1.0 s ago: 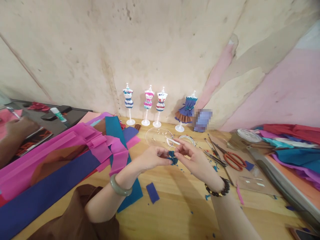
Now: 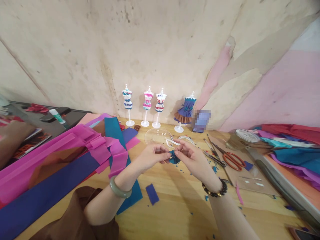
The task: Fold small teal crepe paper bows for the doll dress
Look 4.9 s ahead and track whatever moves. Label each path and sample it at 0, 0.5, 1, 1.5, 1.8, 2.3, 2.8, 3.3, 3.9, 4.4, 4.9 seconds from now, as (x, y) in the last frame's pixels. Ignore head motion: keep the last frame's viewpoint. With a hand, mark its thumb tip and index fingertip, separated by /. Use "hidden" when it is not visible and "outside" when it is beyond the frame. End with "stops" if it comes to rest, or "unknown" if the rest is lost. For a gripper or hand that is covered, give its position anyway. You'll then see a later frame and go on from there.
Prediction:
small teal crepe paper bow: (174, 157) (175, 154) (173, 157) (171, 147) (171, 147) (171, 148) (176, 149) (172, 146) (171, 146) (172, 146) (169, 148)
left hand: (175, 155)/(170, 155) (177, 159)/(171, 159) (176, 158)/(175, 151) (172, 151)/(170, 148) (172, 150)/(169, 148) (173, 152)/(171, 148) (176, 155)/(173, 143) (173, 152)/(169, 142) (168, 147)/(166, 140) (169, 147)/(167, 141) (171, 150)/(169, 139)
right hand: (174, 151)/(171, 140) (176, 149)/(174, 139) (173, 150)/(171, 141) (171, 151)/(171, 139) (174, 149)/(174, 138) (174, 149)/(174, 138) (178, 146)/(178, 137) (174, 148)/(174, 138) (173, 151)/(175, 137) (172, 152)/(174, 137) (171, 154)/(171, 138)

